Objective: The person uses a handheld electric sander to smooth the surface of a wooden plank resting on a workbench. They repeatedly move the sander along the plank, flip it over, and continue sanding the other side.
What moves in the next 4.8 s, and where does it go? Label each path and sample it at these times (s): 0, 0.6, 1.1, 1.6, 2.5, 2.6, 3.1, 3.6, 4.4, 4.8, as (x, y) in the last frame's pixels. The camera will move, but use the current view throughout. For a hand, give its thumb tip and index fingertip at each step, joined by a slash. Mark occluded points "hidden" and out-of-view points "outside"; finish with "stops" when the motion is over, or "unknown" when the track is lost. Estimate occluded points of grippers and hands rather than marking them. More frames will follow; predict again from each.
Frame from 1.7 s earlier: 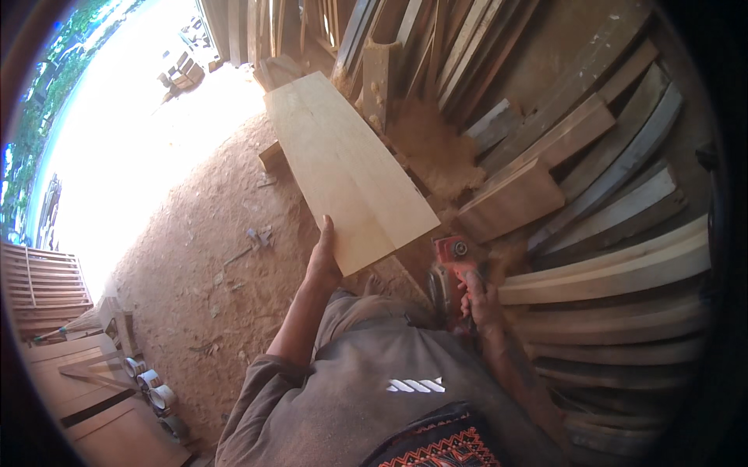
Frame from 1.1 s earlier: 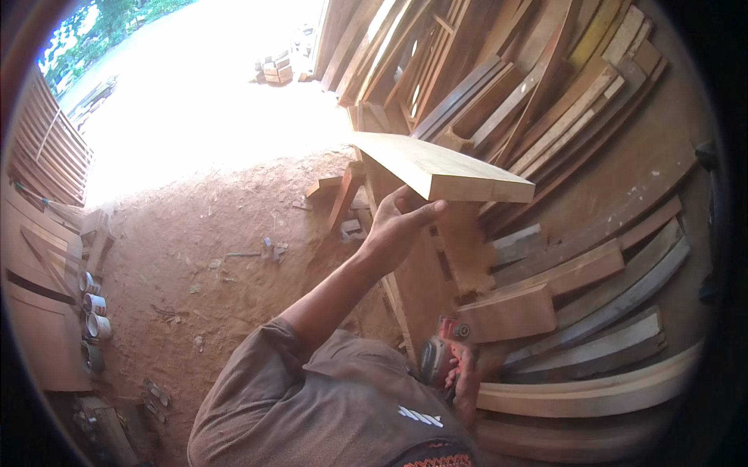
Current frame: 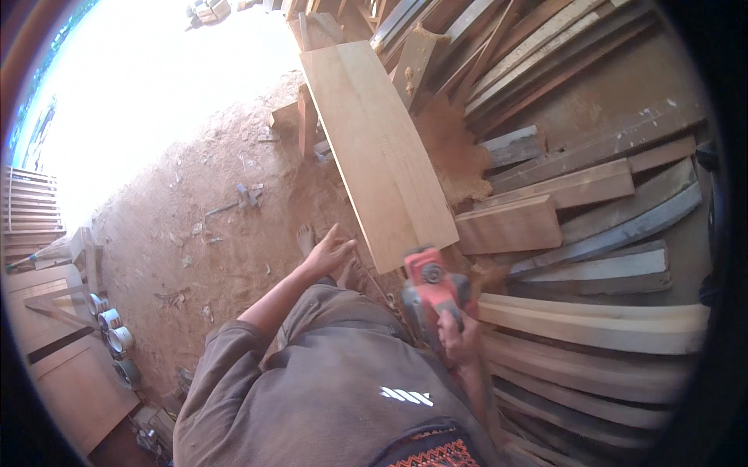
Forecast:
red handheld electric sander: (435, 298) (363, 137) (444, 302) (420, 284) (351, 135) (365, 157) (370, 155) (387, 157) (353, 85) (335, 64)
left hand: (351, 244)/(332, 227) (290, 227)/(284, 223) (365, 219)/(349, 199) (339, 208)/(321, 196) (219, 229)/(221, 228) (221, 236)/(223, 236) (248, 258)/(252, 259) (320, 135)/(312, 130) (341, 157)/(322, 128) (336, 157)/(320, 131)
right hand: (448, 310)/(443, 323) (373, 111)/(364, 136) (461, 307)/(448, 321) (435, 296)/(434, 310) (371, 118)/(374, 143) (386, 146)/(389, 171) (390, 144)/(397, 172) (410, 144)/(400, 166) (366, 66)/(367, 90) (340, 41)/(336, 61)

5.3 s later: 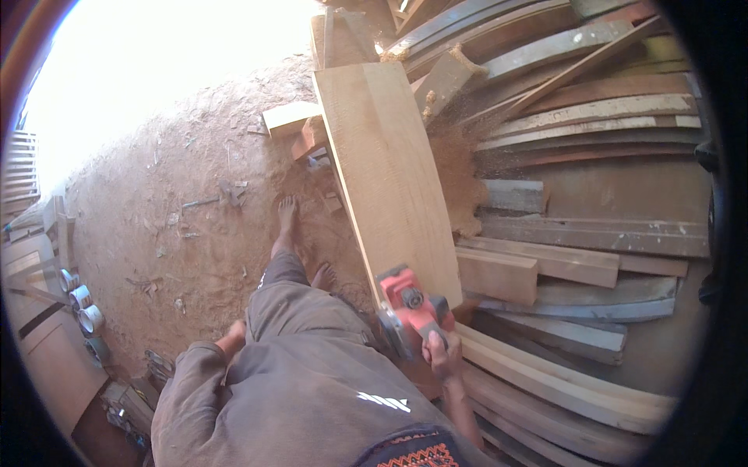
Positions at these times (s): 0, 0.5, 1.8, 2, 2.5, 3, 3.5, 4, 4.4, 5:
red handheld electric sander: (413, 315) (342, 80) (331, 71) (354, 128) (430, 317) (373, 107) (415, 205) (439, 275) (381, 96) (418, 300)
left hand: (252, 322)/(244, 325) (261, 255)/(260, 258) (284, 218)/(285, 219) (267, 230)/(269, 230) (243, 274)/(245, 274) (228, 269)/(230, 267) (319, 162)/(311, 146) (336, 171)/(322, 141) (341, 186)/(323, 151) (282, 219)/(266, 204)
right hand: (433, 331)/(427, 349) (363, 53)/(355, 79) (345, 33)/(336, 58) (373, 99)/(361, 123) (451, 332)/(442, 349) (394, 84)/(383, 107) (438, 199)/(417, 207) (458, 285)/(448, 300) (394, 69)/(386, 87) (435, 300)/(426, 305)

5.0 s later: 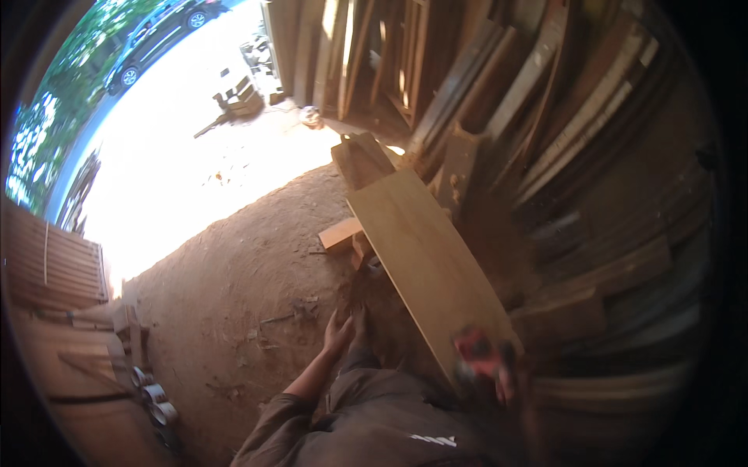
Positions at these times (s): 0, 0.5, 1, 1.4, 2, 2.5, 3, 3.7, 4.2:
red handheld electric sander: (482, 362) (453, 306) (385, 204) (473, 385) (364, 206) (458, 378) (424, 298) (497, 393) (437, 273)
left hand: (352, 321)/(337, 311) (335, 374)/(333, 377) (304, 342)/(304, 340) (336, 385)/(338, 386) (314, 365)/(317, 364) (319, 373)/(321, 373) (306, 355)/(308, 354) (392, 272)/(379, 251) (395, 289)/(378, 264)
right hand: (497, 357)/(491, 364) (473, 300)/(472, 316) (393, 172)/(391, 193) (496, 387)/(494, 406) (368, 171)/(372, 196) (478, 380)/(481, 396) (436, 281)/(438, 303) (513, 399)/(506, 410) (451, 265)/(447, 276)

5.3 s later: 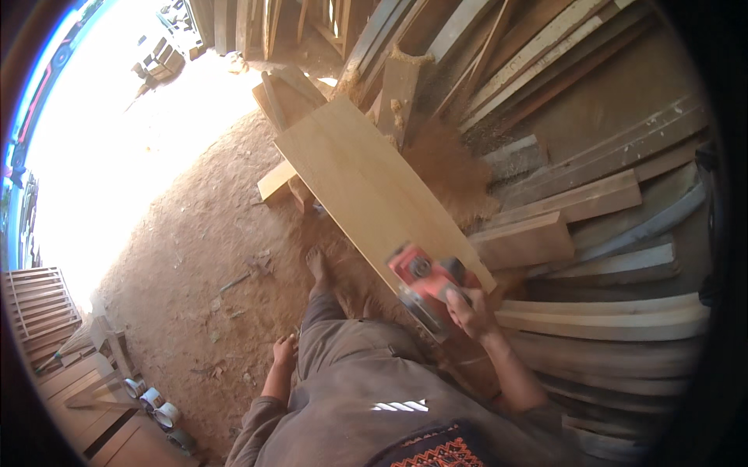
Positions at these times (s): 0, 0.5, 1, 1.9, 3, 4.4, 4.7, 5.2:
red handheld electric sander: (430, 288) (305, 126) (455, 337) (282, 126) (325, 127) (327, 116) (420, 250) (449, 297)
left hand: (293, 335)/(287, 334) (247, 315)/(245, 313) (308, 352)/(305, 350) (280, 330)/(280, 328) (293, 231)/(287, 221) (335, 218)/(312, 196) (326, 210)/(309, 191) (323, 208)/(307, 190)
right hand: (451, 294)/(443, 300) (300, 92)/(298, 113) (477, 340)/(482, 357) (279, 87)/(287, 112) (325, 90)/(323, 117) (319, 86)/(318, 108) (432, 248)/(422, 241) (469, 304)/(463, 307)

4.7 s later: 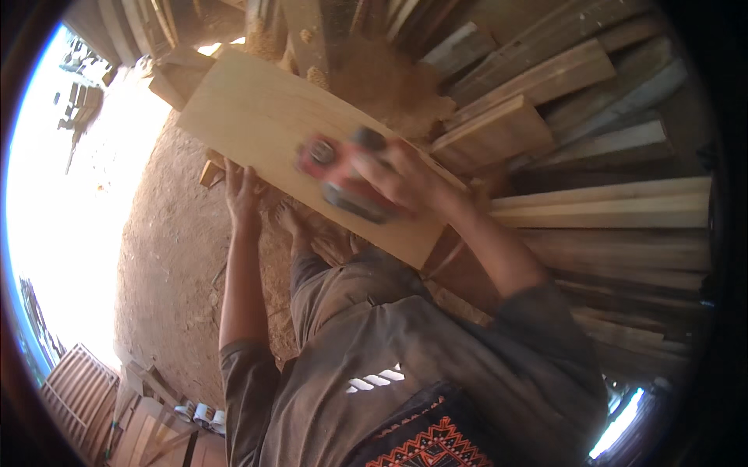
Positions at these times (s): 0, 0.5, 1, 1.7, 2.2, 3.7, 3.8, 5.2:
red handheld electric sander: (354, 176) (410, 218) (191, 89) (419, 251) (186, 117) (357, 183) (381, 197) (451, 193)
left hand: (252, 168)/(234, 156) (248, 168)/(230, 156) (265, 182)/(244, 164) (308, 323)/(293, 323) (263, 295)/(252, 299) (244, 152)/(233, 152) (245, 146)/(233, 148) (240, 153)/(223, 155)
right hand: (364, 169)/(357, 165) (435, 222)/(432, 225) (175, 65)/(185, 85) (448, 249)/(462, 269) (164, 81)/(182, 99) (370, 155)/(391, 185) (406, 181)/(424, 211) (479, 187)/(487, 212)

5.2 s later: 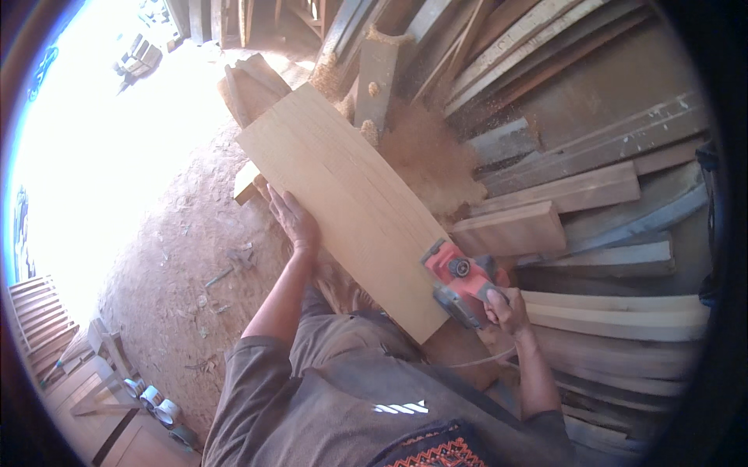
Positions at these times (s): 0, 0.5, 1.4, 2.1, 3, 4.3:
wide pale wooden plank: (348, 204) (348, 204) (348, 204) (348, 204) (348, 204) (367, 217)
red handheld electric sander: (465, 286) (287, 122) (421, 320) (271, 130) (395, 229) (493, 357)
left hand: (287, 190)/(268, 183) (297, 199)/(278, 191) (285, 343)/(273, 346) (233, 284)/(225, 286) (307, 196)/(285, 189) (434, 320)/(439, 289)
right hand: (491, 288)/(492, 309) (279, 82)/(284, 110) (448, 328)/(451, 347) (265, 81)/(273, 110) (423, 219)/(428, 247) (519, 348)/(502, 353)

